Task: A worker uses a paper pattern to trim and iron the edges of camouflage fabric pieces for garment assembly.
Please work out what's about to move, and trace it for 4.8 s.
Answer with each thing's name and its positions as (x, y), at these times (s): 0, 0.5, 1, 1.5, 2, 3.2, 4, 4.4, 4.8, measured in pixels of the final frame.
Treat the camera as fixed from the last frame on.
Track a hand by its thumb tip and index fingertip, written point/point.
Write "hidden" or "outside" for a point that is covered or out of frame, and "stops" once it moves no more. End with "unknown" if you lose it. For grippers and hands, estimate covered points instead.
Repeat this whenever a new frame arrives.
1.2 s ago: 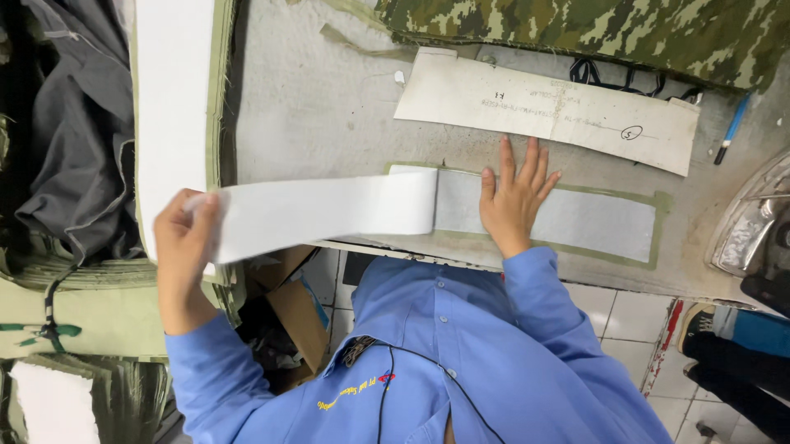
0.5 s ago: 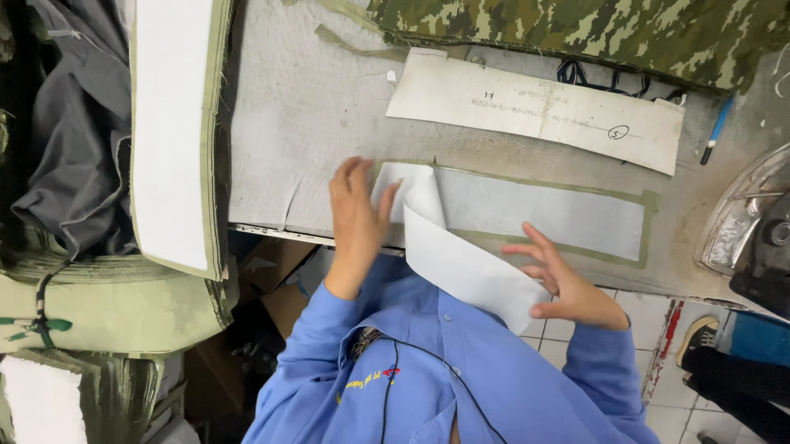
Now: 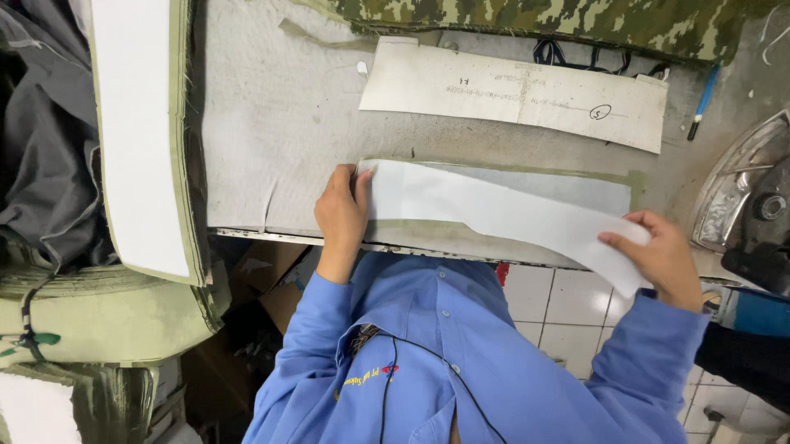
white interfacing strip: (500, 212) (492, 203) (479, 198) (472, 199) (479, 195) (480, 190) (495, 203) (487, 200) (486, 197)
left hand: (368, 180)/(357, 183) (440, 209)/(425, 159) (455, 213)/(456, 173) (529, 228)/(544, 192) (598, 240)/(621, 207) (538, 228)/(555, 218) (421, 214)/(443, 196) (449, 231)/(443, 191) (445, 205)/(440, 170)
right hand: (603, 244)/(618, 235) (635, 209)/(640, 214) (617, 202)/(629, 209) (626, 200)/(632, 207) (718, 202)/(735, 209) unknown

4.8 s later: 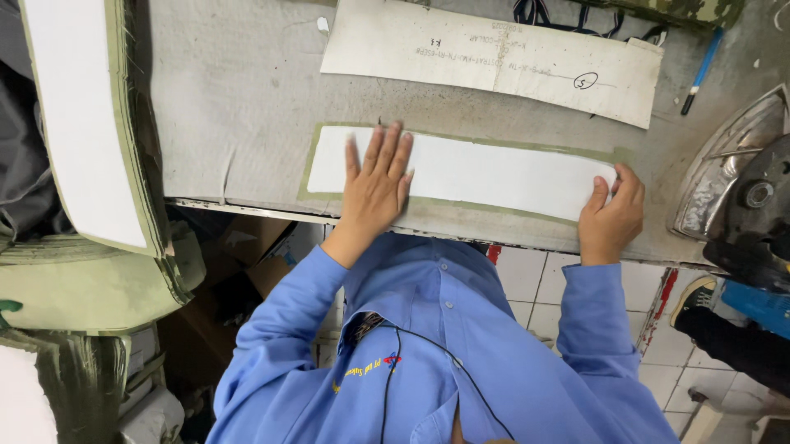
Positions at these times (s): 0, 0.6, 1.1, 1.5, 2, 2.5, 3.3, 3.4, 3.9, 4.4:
white interfacing strip: (463, 170) (471, 160) (301, 171) stops
steam iron with black handle: (744, 189) (744, 189) (744, 189) (706, 221) (617, 230) (556, 191) (426, 150) (418, 151) (406, 155) (416, 161)
left hand: (413, 178)/(408, 139) (484, 219)/(509, 188) (562, 232)/(590, 198) (564, 232)/(593, 199) (552, 233)/(577, 198) (442, 213)/(420, 165) (322, 186)/(305, 172) (327, 188)/(305, 175) (236, 157)/(229, 151) (198, 141)/(192, 130)
right hand: (604, 184)/(619, 173) (610, 177)/(627, 170) (747, 189)/outside (763, 213)/outside (661, 233)/(684, 197) (570, 205)/(580, 158) (401, 179)/(387, 130) (391, 182)/(372, 133) (378, 193)/(362, 147) (381, 202)/(363, 170)

